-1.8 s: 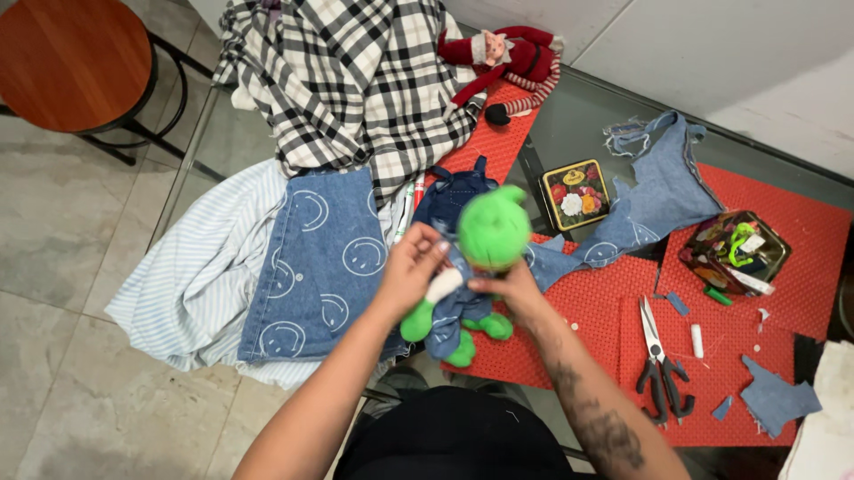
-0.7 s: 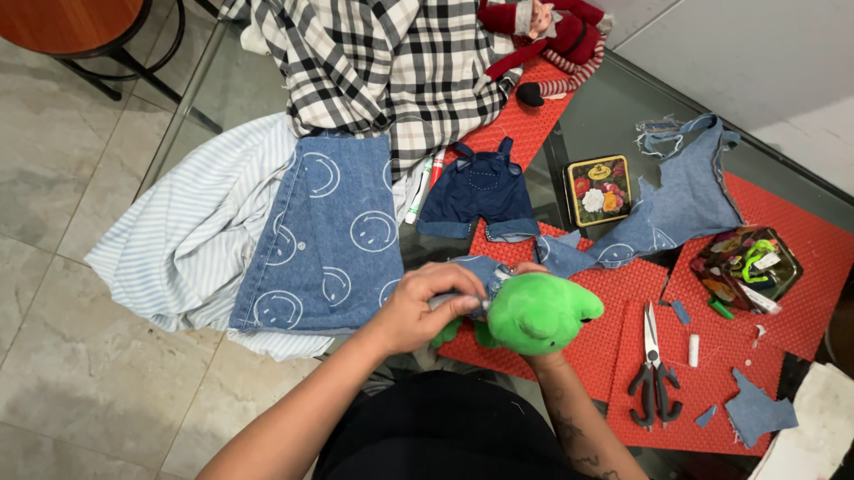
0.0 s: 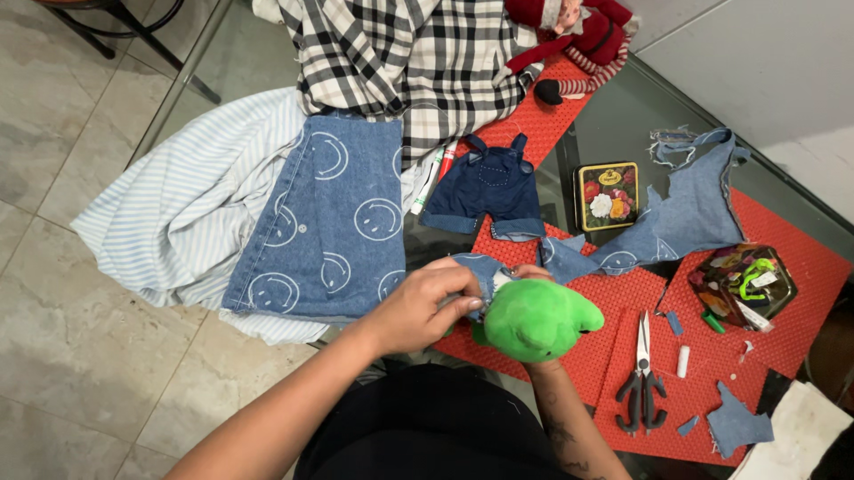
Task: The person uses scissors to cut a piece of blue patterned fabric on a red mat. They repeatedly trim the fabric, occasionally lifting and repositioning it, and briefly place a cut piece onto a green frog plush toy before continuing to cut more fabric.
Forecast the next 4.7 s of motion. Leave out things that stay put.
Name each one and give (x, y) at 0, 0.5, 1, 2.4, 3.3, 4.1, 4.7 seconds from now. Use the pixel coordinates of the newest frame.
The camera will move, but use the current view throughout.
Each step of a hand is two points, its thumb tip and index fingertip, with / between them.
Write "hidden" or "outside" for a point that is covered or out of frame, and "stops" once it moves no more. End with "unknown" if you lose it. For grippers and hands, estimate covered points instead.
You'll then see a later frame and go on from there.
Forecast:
green frog plush in denim overalls: (510, 309) (505, 314) (493, 285) (478, 235) (483, 225) stops
long ragged smiley-print denim piece: (674, 220) (674, 220) (674, 220) (674, 220) (674, 220) (670, 249) (644, 253)
narrow denim strip: (483, 283) (481, 277) (485, 257) hidden hidden (563, 286) (519, 307)
left hand: (476, 304)/(470, 302) (479, 277)/(467, 280) (476, 250)/(472, 247) (460, 233)/(452, 201) (515, 259)/(517, 261) (607, 317)/(596, 321) (560, 321)/(548, 324)
right hand: (485, 313)/(513, 285) (476, 317)/(508, 287) (485, 292)/(503, 254) (492, 247)/(512, 242) (532, 288)/(539, 283) (662, 320)/(660, 275) (580, 360)/(583, 333)

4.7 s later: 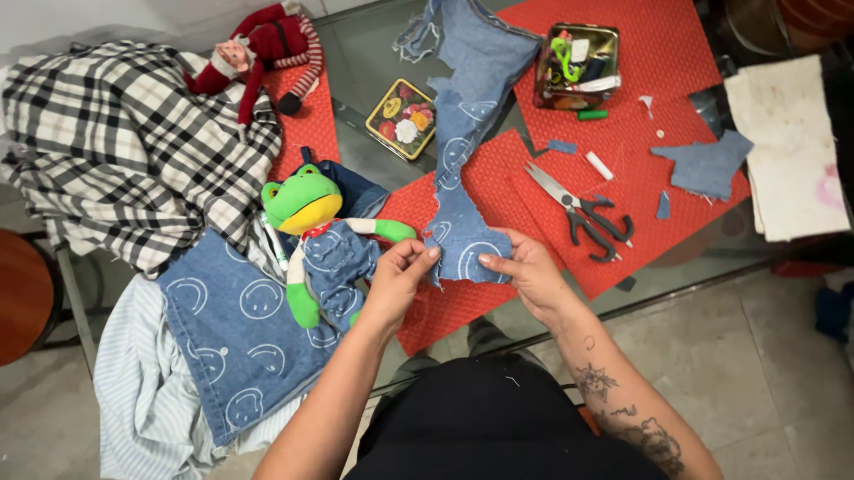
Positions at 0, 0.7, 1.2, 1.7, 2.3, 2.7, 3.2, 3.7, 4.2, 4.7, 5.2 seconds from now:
long ragged smiley-print denim piece: (460, 133) (455, 148) (457, 144) (454, 142) (466, 124) (463, 126) (460, 132) (452, 135) (450, 131) (445, 129) (443, 132)
black-handled scissors: (574, 207) (574, 207) (574, 207) (574, 207) (574, 207) (574, 207) (568, 216) (550, 269) (470, 278) (463, 273) (458, 270)
narrow denim strip: (432, 259) (428, 272) hidden hidden (507, 201) stops
left hand: (436, 250)/(432, 260) (428, 261)/(425, 269) (458, 243)/(463, 247) (456, 240)/(454, 241) (441, 226)/(430, 226) (448, 215)/(449, 223) (439, 227)/(437, 226) (422, 228)/(425, 232) (428, 241)/(430, 238) (422, 238)/(421, 243) (424, 242)/(423, 242)
right hand: (484, 258)/(480, 232) (468, 287)/(463, 267) (464, 296)/(455, 277) (466, 277)/(457, 275) (475, 235)/(469, 215) (482, 240)/(493, 216) (580, 251)/(599, 224) (551, 293)/(552, 291) (486, 290)/(468, 314) (480, 283)/(464, 313) (476, 285)/(458, 307)

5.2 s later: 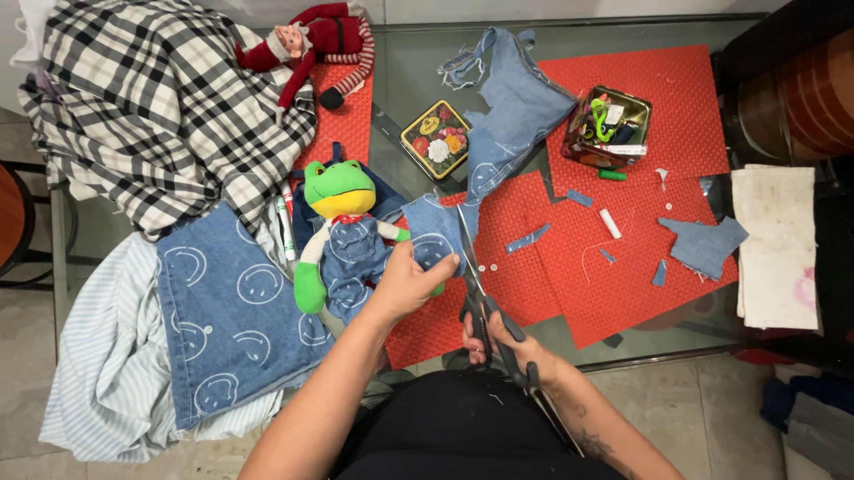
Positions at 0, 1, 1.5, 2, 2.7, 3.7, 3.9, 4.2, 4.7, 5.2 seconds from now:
long ragged smiley-print denim piece: (491, 160) (481, 163) (481, 164) (482, 162) (478, 160) (473, 161) (475, 160) (475, 158) (495, 177) (494, 180)
black-handled scissors: (480, 293) (476, 293) (480, 291) (477, 286) (477, 287) (473, 285) (475, 287) (479, 304) (547, 245) (524, 246)
left hand: (456, 260)/(453, 260) (446, 257)/(447, 243) (451, 249)/(452, 240) (448, 247)/(448, 242) (445, 248)/(445, 239) (445, 252)/(439, 252) (445, 250)/(443, 248) (423, 239)/(423, 238) (481, 305)/(480, 282) (488, 281)/(487, 270)
right hand: (497, 312)/(472, 330) (481, 317)/(480, 329) (503, 310)/(472, 332) (501, 308)/(471, 330) (499, 307)/(470, 329) (489, 304)/(474, 324) (483, 305)/(474, 324) (501, 340)/(492, 338) (500, 276)/(514, 269) (500, 290)/(510, 272)

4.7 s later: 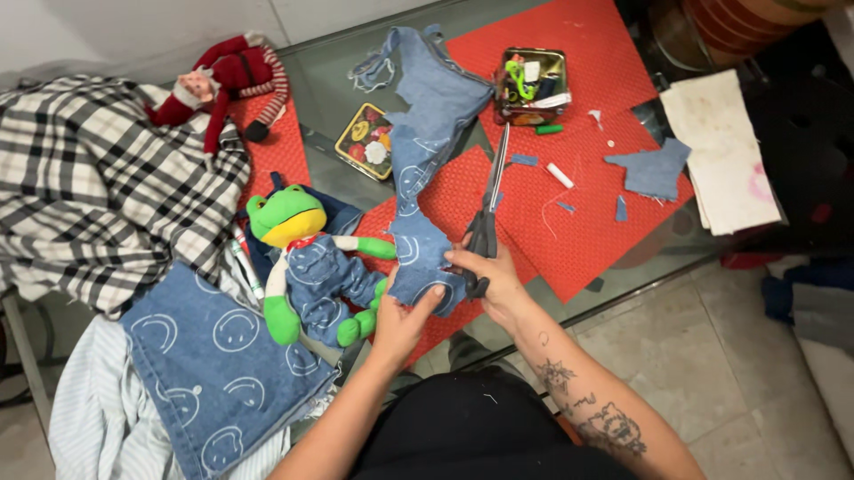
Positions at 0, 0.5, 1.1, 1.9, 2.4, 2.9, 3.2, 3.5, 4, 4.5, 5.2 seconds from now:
long ragged smiley-print denim piece: (416, 163) (418, 165) (416, 145) (390, 181) (395, 189) stops
black-handled scissors: (488, 213) (469, 220) (485, 191) (500, 295) (494, 341) (480, 338) (479, 336) (476, 336) (468, 327) (468, 330) (465, 321)
left hand: (438, 290)/(433, 268) (440, 265)/(439, 254) (443, 234)/(438, 222) (439, 288)/(432, 273) (443, 291)/(440, 288) (445, 293)/(440, 290) (447, 293)/(444, 294) (447, 291)/(444, 297) (444, 288)/(442, 280) (439, 286)/(454, 280) (446, 293)/(451, 286)
right hand: (450, 256)/(462, 245) (455, 269)/(461, 249) (464, 237)/(476, 206) (497, 316)/(504, 321) (499, 358)/(504, 372) (481, 356)/(486, 365) (481, 351)/(484, 367) (480, 352)/(484, 371) (488, 347)/(471, 372) (493, 349)/(469, 371) (491, 336)/(459, 363)

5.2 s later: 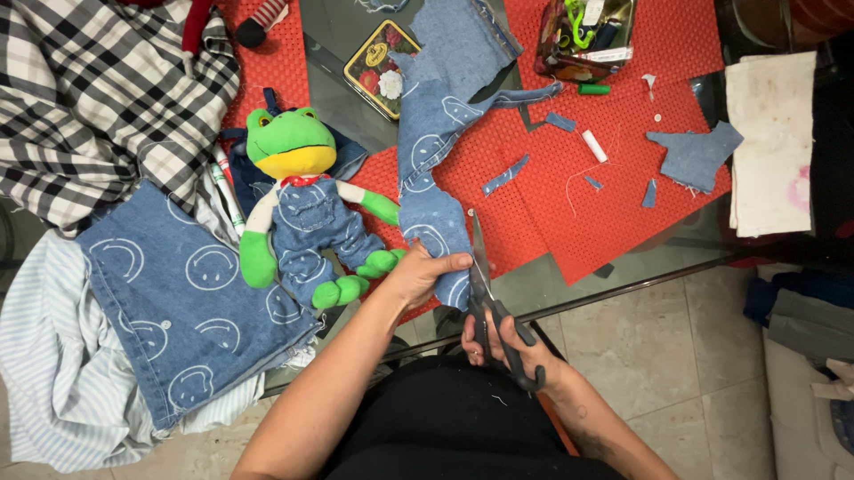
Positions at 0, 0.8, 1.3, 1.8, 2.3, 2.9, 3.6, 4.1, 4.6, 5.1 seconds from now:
left hand: (467, 261)/(472, 252) (473, 261)/(458, 260) (459, 228)/(464, 219) (466, 244)/(464, 231) (461, 242)/(460, 228) (449, 229)/(449, 217) (452, 233)/(455, 218) (454, 233)/(481, 211) (462, 237)/(474, 201) (461, 236)/(475, 227)
right hand: (514, 317)/(470, 336) (513, 313)/(487, 339) (522, 314)/(488, 338) (528, 304)/(480, 332) (514, 297)/(472, 328) (509, 298)/(464, 326) (495, 303)/(465, 325) (508, 311)/(474, 336) (506, 307)/(466, 328) (506, 307)/(464, 328)

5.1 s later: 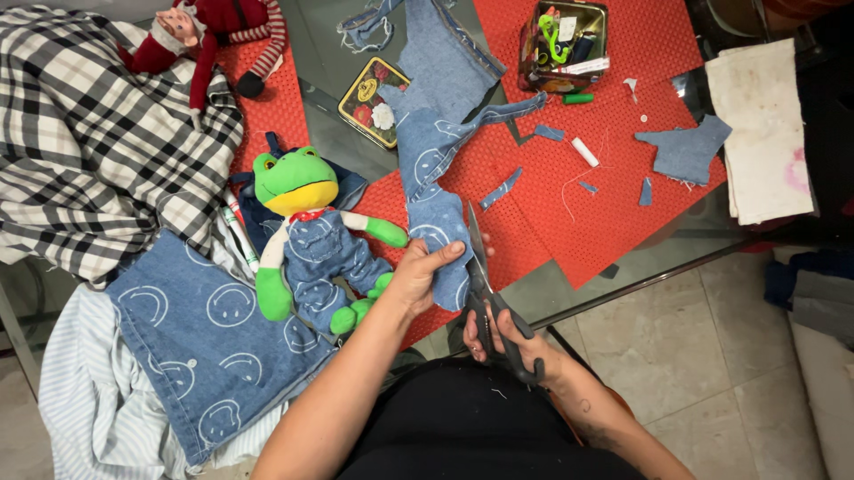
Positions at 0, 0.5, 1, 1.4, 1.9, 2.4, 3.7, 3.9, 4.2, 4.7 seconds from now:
long ragged smiley-print denim piece: (431, 152) (432, 149) (432, 152) (428, 152) (430, 152) (430, 152) (434, 148) (434, 143) (432, 140) (440, 136)
left hand: (460, 246)/(473, 236) (466, 254)/(469, 246) (463, 247)/(464, 227) (443, 227)/(460, 219) (452, 239)/(470, 231) (469, 252)/(476, 248) (467, 260)/(472, 251) (467, 259)/(473, 253) (460, 260)/(465, 250) (458, 260)/(465, 257)
right hand: (510, 309)/(473, 334) (514, 307)/(471, 332) (509, 308)/(475, 328) (507, 310)/(483, 336) (512, 312)/(490, 340) (516, 315)/(489, 342) (511, 313)/(476, 333) (508, 315)/(475, 333) (491, 309)/(461, 327) (483, 300)/(460, 322)

